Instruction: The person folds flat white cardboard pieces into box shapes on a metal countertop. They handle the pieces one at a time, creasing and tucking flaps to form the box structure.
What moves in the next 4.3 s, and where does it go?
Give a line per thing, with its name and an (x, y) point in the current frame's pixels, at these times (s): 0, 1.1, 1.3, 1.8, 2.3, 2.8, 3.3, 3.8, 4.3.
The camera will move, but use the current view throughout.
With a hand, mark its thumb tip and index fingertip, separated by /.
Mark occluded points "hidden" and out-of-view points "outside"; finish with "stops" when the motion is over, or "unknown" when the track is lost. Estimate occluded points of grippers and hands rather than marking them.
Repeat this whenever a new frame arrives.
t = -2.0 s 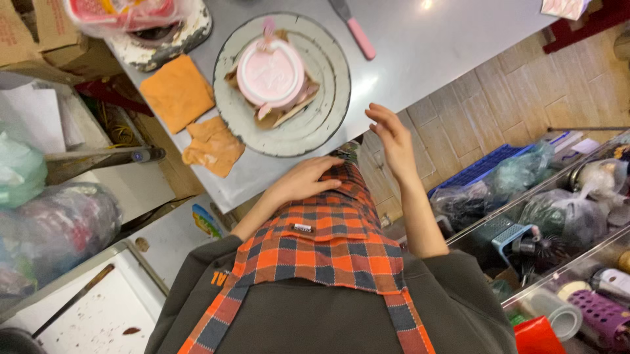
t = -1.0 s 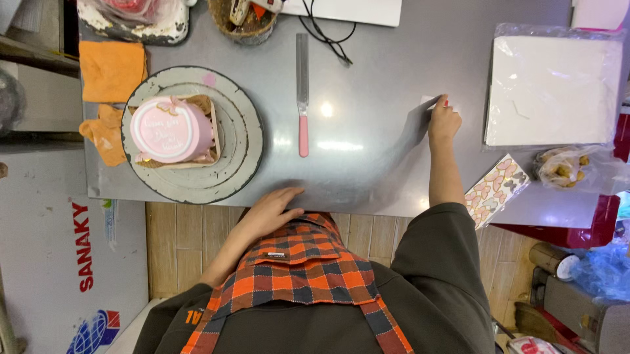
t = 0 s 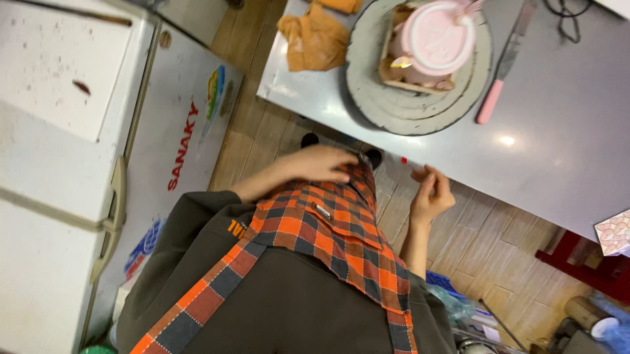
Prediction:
clear plastic scraper with red tab: (408, 167) (311, 4) outside outside outside outside (313, 10) outside (302, 0)
left hand: (348, 182)/(356, 162) (235, 49)/(232, 30) (257, 1)/outside (300, 2)/outside unknown

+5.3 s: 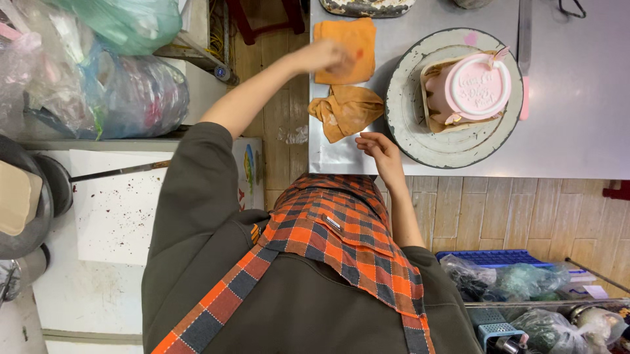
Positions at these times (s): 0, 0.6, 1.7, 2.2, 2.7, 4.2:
clear plastic scraper with red tab: (352, 57) (343, 54) (429, 173) (514, 135) (592, 100) (592, 100)
left hand: (342, 63)/(351, 66) (347, 60)/(334, 56) (444, 181)/(469, 168) (427, 136)/(429, 145) (413, 132)/(420, 136) (542, 176)/(539, 171)
right hand: (372, 144)/(363, 135) (371, 161)/(362, 151) (517, 191)/(507, 168) (578, 160)/(571, 157) (553, 139)/(584, 132) (558, 168)/(582, 162)

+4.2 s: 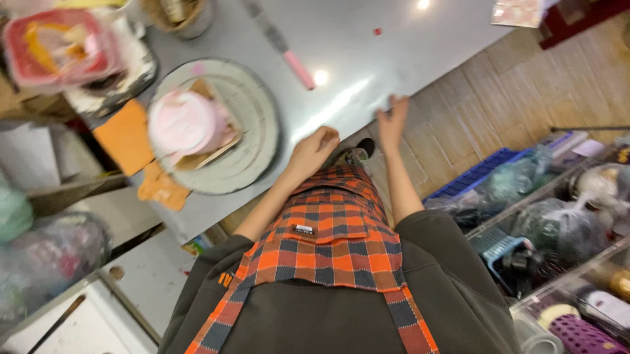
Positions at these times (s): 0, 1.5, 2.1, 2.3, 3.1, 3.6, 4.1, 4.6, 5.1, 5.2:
pack of pink butterfly decorations: (518, 11) outside outside outside outside outside outside outside hidden hidden
pink cake in paper tray: (192, 126) (192, 126) (192, 126) (192, 126) (192, 126) (192, 126) (192, 126) (192, 126) (191, 205) (190, 206)
left hand: (334, 142)/(334, 136) (358, 127)/(357, 104) (362, 131)/(356, 102) (370, 138)/(362, 113) (277, 261)/(243, 256) outside outside outside (155, 266)/(167, 237) (154, 262)/(165, 234)
right hand: (377, 110)/(393, 93) (521, 17)/(529, 14) outside (399, 25)/(398, 16) (262, 200)/(261, 198) (250, 207)/(248, 200) (246, 217)/(246, 216) (251, 216)/(252, 199) (225, 221)/(223, 201) (224, 224)/(223, 203)

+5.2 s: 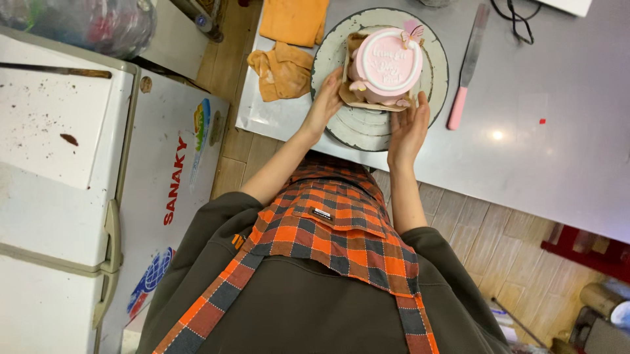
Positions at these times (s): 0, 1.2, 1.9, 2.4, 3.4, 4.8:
left hand: (330, 79)/(338, 69) (322, 83)/(332, 77) (343, 82)/(340, 73) (359, 73)/(354, 69) (353, 84)/(356, 68) (330, 104)/(331, 92)
right hand: (426, 108)/(422, 93) (427, 29)/(434, 31) (443, 82)/(441, 79) (435, 101)/(433, 97) (407, 111)/(412, 112) (437, 51)/(441, 26)

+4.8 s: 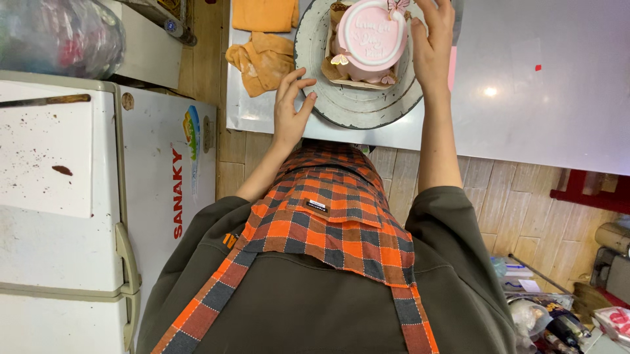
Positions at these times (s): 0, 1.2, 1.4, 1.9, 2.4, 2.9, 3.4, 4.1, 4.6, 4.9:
white paper slip: hidden hidden hidden hidden hidden hidden hidden outside (497, 268) (452, 163)
left hand: (313, 95)/(313, 83) (312, 113)/(316, 101) (335, 139)/(340, 132) (439, 198)/(437, 196) (459, 261)/(461, 260) (413, 215)/(432, 205) (415, 241)/(432, 233) (458, 264)/(467, 257) (467, 251)/(477, 239) (426, 183)/(422, 158)
right hand: (417, 23)/outside (396, 103)/(398, 88) (395, 108)/(391, 99) (458, 203)/(457, 197) (455, 293)/(454, 287) (505, 347)/(506, 351) (519, 337)/(530, 346) outside (594, 276)/(619, 284) (439, 184)/(438, 175)

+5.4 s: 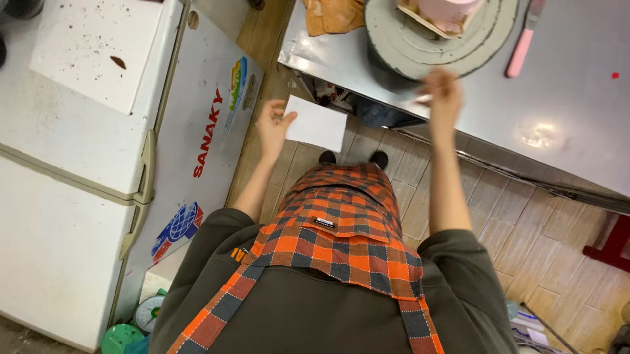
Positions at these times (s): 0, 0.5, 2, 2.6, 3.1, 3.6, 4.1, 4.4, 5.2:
pink cake in paper tray: (440, 14) outside outside (369, 28) (211, 96) (153, 163) (121, 132) (65, 43) outside
white paper slip: (316, 123) (321, 109) hidden hidden hidden (253, 136) (202, 106) (143, 27) outside
left hand: (294, 114)/(284, 106) (307, 89)/(305, 80) (389, 21)/(398, 17) (336, 70)/(343, 60) (246, 124)/(268, 107) (199, 180)/(209, 160) (154, 152)/(166, 131) (84, 76)/(108, 50) (43, 11)/outside
right hand: (428, 83)/(428, 74) (494, 15)/(480, 25) (495, 9)/outside (418, 34)/(411, 19) (309, 80)/(302, 79) (241, 110)/(238, 101) (246, 113)/(244, 106) (256, 103)/(255, 100) (235, 74)/(229, 79)

